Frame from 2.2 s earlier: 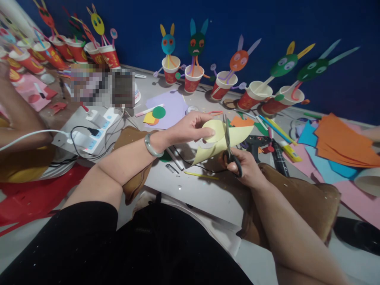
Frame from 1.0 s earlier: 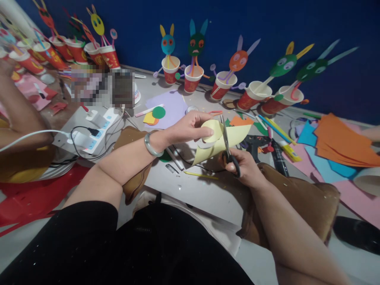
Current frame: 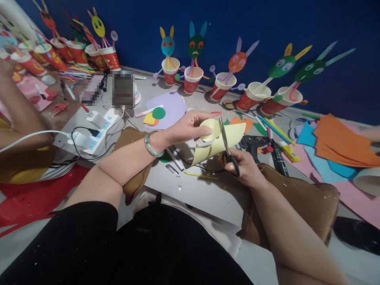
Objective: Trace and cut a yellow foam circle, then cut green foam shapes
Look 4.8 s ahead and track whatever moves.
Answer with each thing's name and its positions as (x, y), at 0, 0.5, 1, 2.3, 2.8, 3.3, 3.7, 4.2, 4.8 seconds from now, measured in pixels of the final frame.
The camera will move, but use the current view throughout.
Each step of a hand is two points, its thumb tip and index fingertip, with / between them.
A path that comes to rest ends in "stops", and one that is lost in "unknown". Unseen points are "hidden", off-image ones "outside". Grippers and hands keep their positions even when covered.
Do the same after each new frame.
black-handled scissors: (227, 149) (235, 145) (247, 138) hidden hidden outside (278, 142) (231, 144) (219, 149)
pale yellow foam sheet: (218, 142) (217, 142) (216, 144) hidden hidden (355, 215) (368, 219) stops
pale yellow foam circle: (210, 131) (208, 123) (207, 123) (202, 173) (205, 133) (195, 95) (202, 130) (201, 142) (201, 142)
left hand: (222, 133)/(204, 135) (212, 125)/(204, 127) (210, 124)/(205, 127) (200, 172)/(199, 169) (200, 135)/(201, 134) (190, 98)/(190, 97) (197, 130)/(197, 129) (195, 138)/(197, 138) (194, 138)/(195, 140)
right hand: (223, 166)/(227, 166) (227, 160)/(230, 163) (224, 142)/(229, 145) unknown

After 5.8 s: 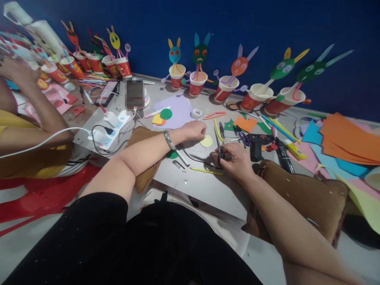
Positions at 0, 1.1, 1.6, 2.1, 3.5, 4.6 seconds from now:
black-handled scissors: (219, 149) (251, 136) (257, 138) (255, 137) (250, 139) (270, 135)
left hand: (200, 137)/(202, 137) (124, 69)/(152, 71) (155, 71)/(161, 78) (164, 137)/(168, 131) (159, 122)/(157, 118) (205, 117)/(207, 117)
right hand: (213, 152)/(222, 158) (232, 142)/(242, 149) (238, 140)/(244, 146) (237, 141)/(242, 145) (236, 140)/(243, 145) (248, 135)/(252, 140)

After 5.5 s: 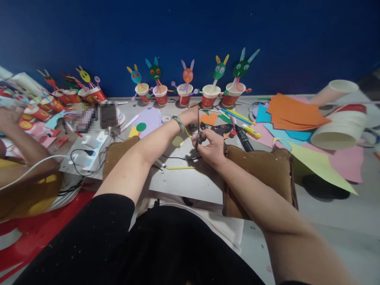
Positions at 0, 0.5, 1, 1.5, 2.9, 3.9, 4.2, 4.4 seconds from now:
black-handled scissors: (199, 133) (194, 137) (200, 134) (213, 124) (222, 122) stops
left hand: (197, 128)/(198, 122) (195, 125)/(197, 118) (195, 117)/(195, 112) (183, 118)/(181, 117) (169, 114)/(173, 110) (186, 126)/(183, 132) (183, 124)/(182, 128) (184, 123)/(183, 128)
right hand: (193, 138)/(203, 144) (192, 142)/(200, 146) (193, 138)/(203, 144) (197, 129)/(203, 134) (204, 125)/(209, 134) (206, 125)/(212, 131) stops

